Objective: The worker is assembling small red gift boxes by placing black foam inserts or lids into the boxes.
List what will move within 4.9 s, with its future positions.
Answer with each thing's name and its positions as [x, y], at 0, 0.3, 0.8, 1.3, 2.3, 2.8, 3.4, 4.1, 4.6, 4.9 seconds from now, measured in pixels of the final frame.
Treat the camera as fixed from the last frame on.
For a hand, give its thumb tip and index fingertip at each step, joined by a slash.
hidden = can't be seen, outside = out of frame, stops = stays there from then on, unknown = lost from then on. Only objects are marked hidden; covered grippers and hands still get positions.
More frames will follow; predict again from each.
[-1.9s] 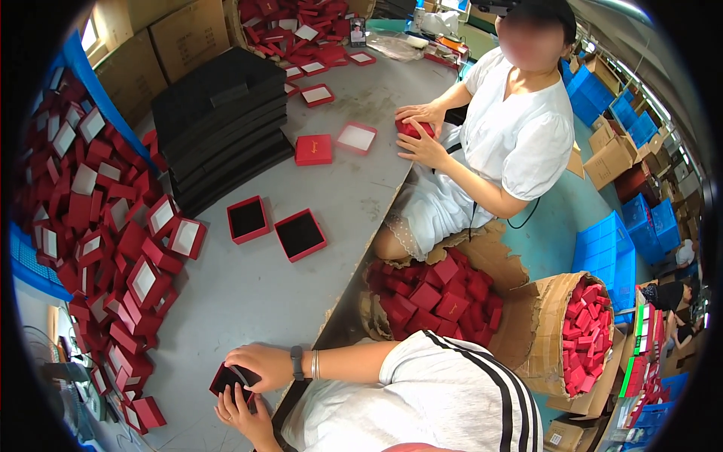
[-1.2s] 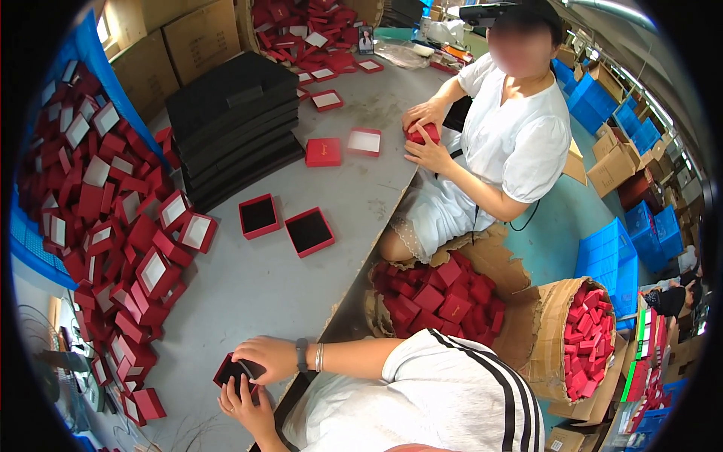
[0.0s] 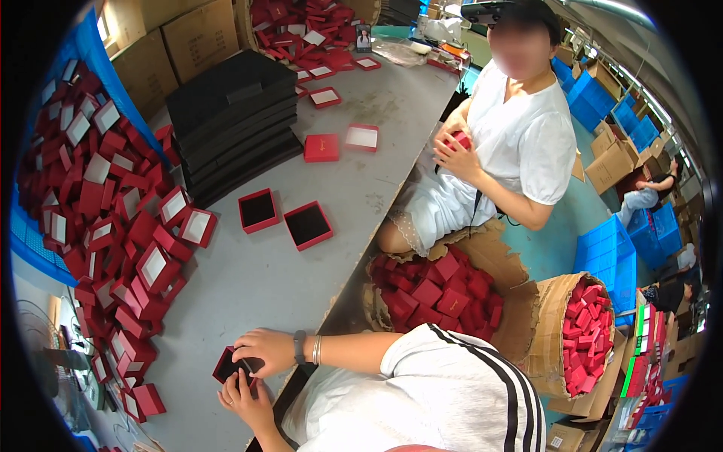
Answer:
red gift box: [234, 368] [235, 368] [235, 368] [239, 369] [242, 370] [251, 359] [255, 362] [251, 231] stops
black foam insert: [229, 366] [231, 367] [231, 367] [236, 367] [239, 370] [248, 359] [252, 363] [248, 231] stops
black foam insert: [252, 364] [253, 363] [253, 363] [255, 356] [256, 362] [268, 340] [288, 382] [275, 313] [276, 342] [277, 342]
red gift box: [148, 399] [148, 399] [148, 399] [148, 399] [148, 399] [148, 399] [148, 399] [148, 399] [146, 394] [166, 380]
left hand: [257, 382]/[240, 372] [258, 382]/[243, 374] [255, 381]/[241, 372] [262, 385]/[252, 380] [258, 381]/[219, 371] [273, 376]/[222, 366] [274, 380]/[224, 367] [263, 378]/[232, 367] [168, 375]/[143, 378] [185, 374]/[152, 373]
right hand: [256, 374]/[238, 359] [257, 375]/[239, 358] [256, 381]/[237, 356] [254, 374]/[248, 356] [253, 369]/[245, 360] [263, 325]/[251, 304] [286, 381]/[277, 370] [276, 297]/[277, 288] [268, 329]/[268, 318] [268, 329]/[269, 318]

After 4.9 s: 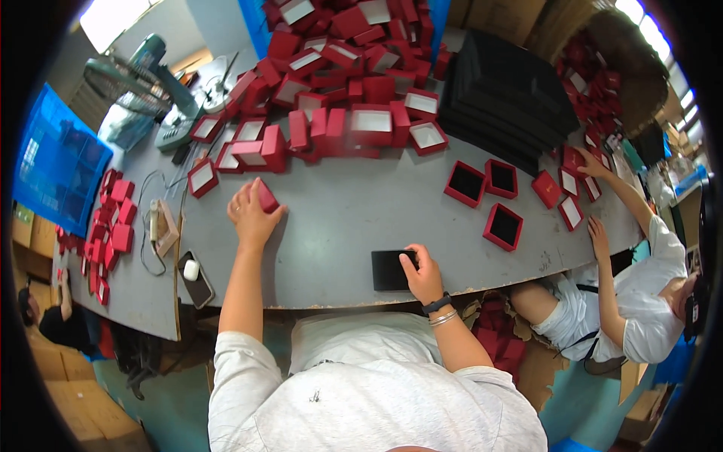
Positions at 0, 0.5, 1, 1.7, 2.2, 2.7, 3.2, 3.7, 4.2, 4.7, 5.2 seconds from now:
black foam insert: [393, 270] [412, 248] [379, 267] [376, 282] [374, 282] [369, 278] stops
red gift box: [262, 197] [313, 247] [367, 294] [368, 298] [374, 286] [369, 283] [368, 282] stops
left hand: [280, 209]/[253, 180] [292, 243]/[287, 217] [374, 299]/[347, 250] [378, 308]/[360, 257] [377, 309]/[361, 260] [356, 315]/[359, 289] [351, 313]/[356, 294] [344, 316]/[351, 299] [354, 315]/[364, 291] [361, 315]/[372, 283] [362, 307]/[363, 271]
right hand: [401, 256]/[407, 249] [421, 240]/[420, 236] [391, 264]/[395, 245] [388, 271]/[391, 255] [386, 275]/[392, 256] [385, 315]/[383, 290] [392, 310]/[385, 294] [394, 304]/[390, 298] [393, 306]/[381, 284] [387, 304]/[377, 270] [391, 298]/[388, 286]

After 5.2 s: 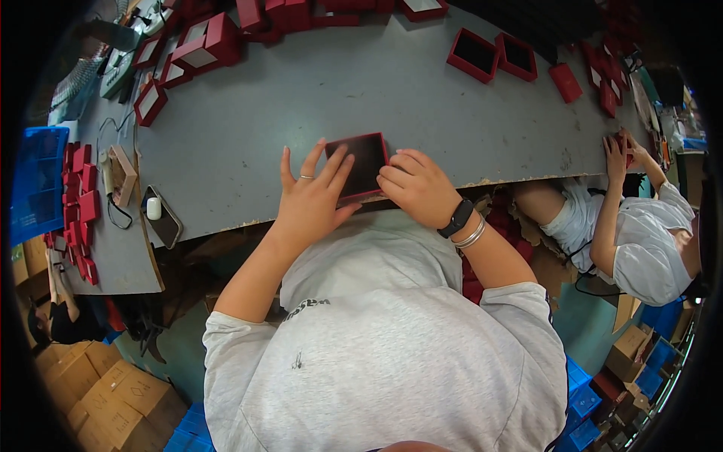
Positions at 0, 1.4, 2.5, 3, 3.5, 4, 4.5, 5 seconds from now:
red gift box: [359, 167] [603, 132] hidden hidden hidden hidden hidden hidden
red gift box: hidden [235, 79] [266, 142] [267, 143] [263, 146] [276, 138] [271, 144] [270, 146]
red gift box: hidden [261, 96] [284, 143] [286, 142] [281, 147] hidden hidden hidden
left hand: [354, 206]/[350, 161] [258, 122]/[254, 106] [299, 195]/[283, 167] [296, 195]/[281, 169] [294, 198]/[278, 171] [288, 194]/[271, 174] [283, 196]/[267, 177] [286, 194]/[274, 173]
right hand: [389, 192]/[383, 177] [503, 127]/[513, 115] outside outside outside outside outside outside

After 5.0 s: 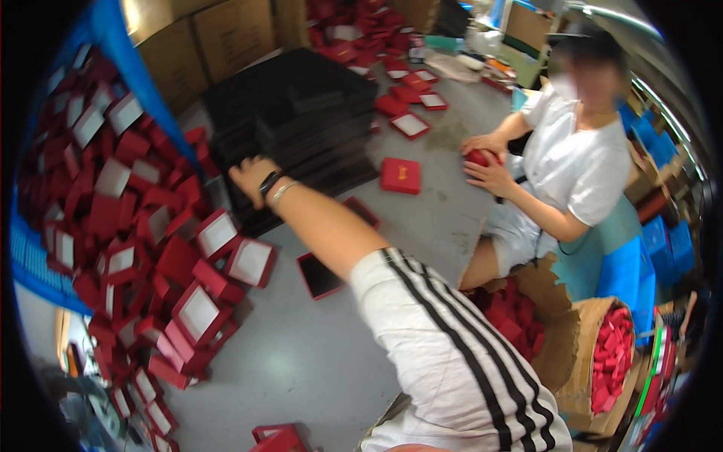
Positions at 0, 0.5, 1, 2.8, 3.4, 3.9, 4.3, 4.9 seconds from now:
red gift box: [278, 441] [276, 447] [276, 447] [277, 444] [272, 439] [260, 438] stops
bunch of black foam inserts: hidden [254, 155] [255, 168] [252, 195] [305, 261] [336, 389] [344, 403] [341, 398]
left hand: [316, 451]/[295, 446] outside/[295, 446] outside/[297, 446] [326, 449]/[298, 442] [322, 446]/[294, 439] outside/[308, 448] [331, 421]/[304, 404] [316, 411]/[288, 400]
right hand: [262, 203]/[240, 168] [265, 188]/[244, 164] [265, 184]/[248, 160] [265, 198]/[245, 191] [325, 262]/[316, 225] [345, 383]/[338, 354] [364, 403]/[345, 385] [364, 406]/[349, 376]

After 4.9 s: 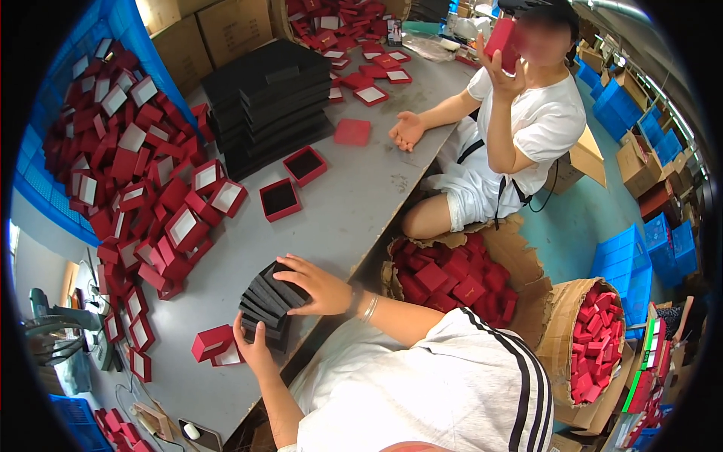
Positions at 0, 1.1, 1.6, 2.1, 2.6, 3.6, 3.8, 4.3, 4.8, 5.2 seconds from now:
red gift box: [212, 342] [212, 342] [212, 342] [212, 342] [212, 342] [278, 324] [281, 328] [287, 332] stops
bunch of black foam inserts: [272, 301] [266, 292] [215, 278] [202, 285] stops
black foam insert: hidden hidden hidden hidden [226, 238] [305, 278] [290, 310] [287, 328] stops
left hand: [259, 323]/[240, 313] [257, 316]/[237, 312] [203, 308]/[180, 298] [182, 303]/[187, 300] [184, 328]/[171, 316] [273, 329]/[246, 319] [305, 343]/[248, 324] [307, 349]/[258, 324] [306, 351]/[266, 326] [307, 354]/[268, 325]
right hand: [292, 314]/[276, 275] [302, 300]/[291, 257] [271, 280]/[250, 237] [229, 279]/[214, 255] [242, 248]/[222, 233] [318, 292]/[299, 276] [310, 322]/[288, 304] [306, 336]/[285, 321] [305, 325]/[289, 320] [308, 356]/[287, 344]

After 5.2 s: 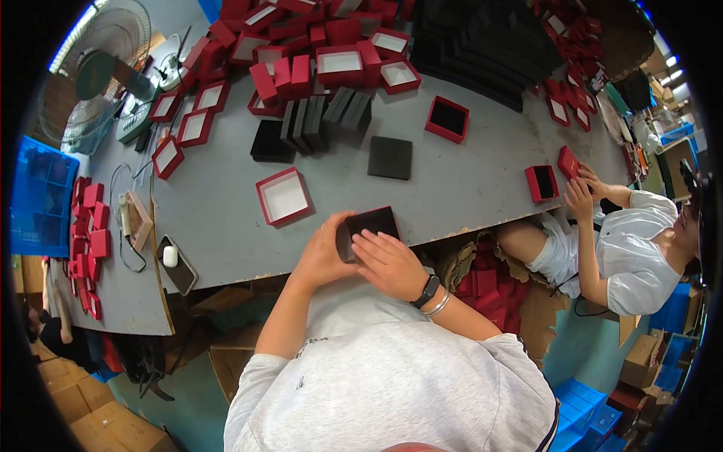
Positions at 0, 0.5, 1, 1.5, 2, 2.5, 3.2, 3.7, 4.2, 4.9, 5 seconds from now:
red gift box: [367, 235] [370, 235] [368, 235] [370, 236] [369, 234] [368, 234] [490, 176] stops
red gift box: [284, 197] [284, 197] [284, 197] [284, 197] [284, 197] [284, 197] [303, 208] [342, 230] [351, 236] stops
black foam insert: [371, 229] [371, 233] [371, 232] [371, 233] [371, 231] [368, 230] [491, 174] stops
black foam insert: [390, 157] [390, 157] [390, 157] [390, 157] [390, 157] [390, 157] [390, 157] [373, 170] [377, 190] [355, 234] [354, 233]
left hand: [360, 267]/[348, 214] [361, 265]/[349, 213] [361, 265]/[350, 216] [363, 267]/[352, 215] [362, 265]/[351, 213] [363, 264]/[350, 214] [313, 229]/[305, 224] [346, 257]/[336, 231] [348, 259]/[332, 208] stops
right hand: [361, 270]/[355, 245] [385, 266]/[381, 250] [368, 280]/[363, 258] [366, 267]/[370, 232] [376, 271]/[366, 254] [371, 262]/[358, 243] [423, 194]/[426, 166] [372, 191]/[387, 151] [379, 199]/[379, 179] [370, 253]/[351, 246] [370, 252]/[350, 244]

